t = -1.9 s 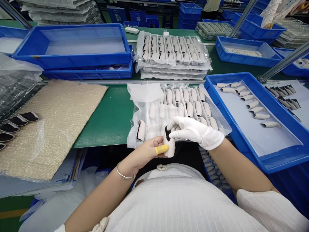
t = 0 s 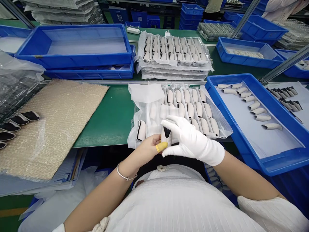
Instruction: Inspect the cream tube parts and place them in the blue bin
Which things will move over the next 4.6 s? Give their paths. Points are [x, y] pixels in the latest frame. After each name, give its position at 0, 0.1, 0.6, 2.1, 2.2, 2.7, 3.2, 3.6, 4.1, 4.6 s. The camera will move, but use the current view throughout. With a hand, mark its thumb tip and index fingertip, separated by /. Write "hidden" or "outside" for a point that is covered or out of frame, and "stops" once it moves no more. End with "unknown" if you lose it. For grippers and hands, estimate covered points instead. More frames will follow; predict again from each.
cream tube part with black interior: [166, 139] [166, 140] [167, 136] [174, 140] [175, 140] [174, 135] [170, 136] [172, 139] [167, 138] [154, 114]
left hand: [172, 145]/[167, 145] [173, 143]/[167, 144] [161, 132]/[172, 142] [175, 139]/[170, 137] [177, 143]/[171, 137] [166, 132]/[179, 141] [167, 134]/[171, 136] [167, 135]/[173, 139] [160, 133]/[173, 140] [138, 113]/[140, 109]
right hand: [163, 154]/[162, 124] [162, 160]/[159, 127] [164, 156]/[163, 124] [173, 126]/[176, 130] [174, 123]/[177, 131] [180, 118]/[176, 123] [166, 139]/[170, 115] [176, 119]/[174, 125] [174, 123]/[168, 126] [152, 99]/[156, 105]

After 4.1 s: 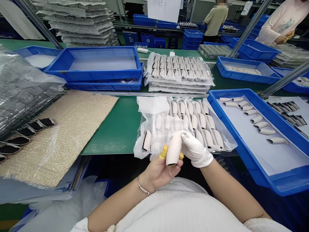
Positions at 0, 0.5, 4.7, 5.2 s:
cream tube part with black interior: [174, 149] [162, 126] [148, 121] [148, 121]
left hand: [168, 144]/[180, 152] [146, 123]/[147, 119] unknown
right hand: [181, 134]/[175, 137] [161, 111]/[164, 117] [273, 131]/[277, 132] unknown

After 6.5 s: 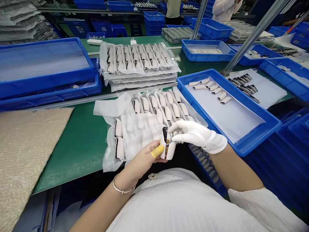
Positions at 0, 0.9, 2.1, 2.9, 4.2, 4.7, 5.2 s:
cream tube part with black interior: [167, 145] [164, 147] [157, 143] [162, 144] [161, 142] [156, 146] [158, 148]
left hand: [166, 145]/[171, 148] [168, 150]/[166, 153] [151, 141]/[163, 145] [157, 144]/[162, 144] [154, 139]/[166, 147] [148, 141]/[162, 146] [152, 144]/[160, 146]
right hand: [172, 138]/[169, 133] [165, 142]/[163, 130] [159, 165]/[156, 133] [178, 116]/[175, 115] [163, 124]/[162, 131] [159, 129]/[157, 128] [160, 125]/[158, 129]

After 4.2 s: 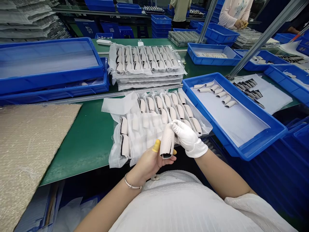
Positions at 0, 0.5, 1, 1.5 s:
cream tube part with black interior: [167, 141] [162, 145] [164, 146] [163, 147]
right hand: [170, 123]/[169, 130] [167, 128]/[164, 127] [167, 124]/[165, 128] [160, 139]/[159, 133]

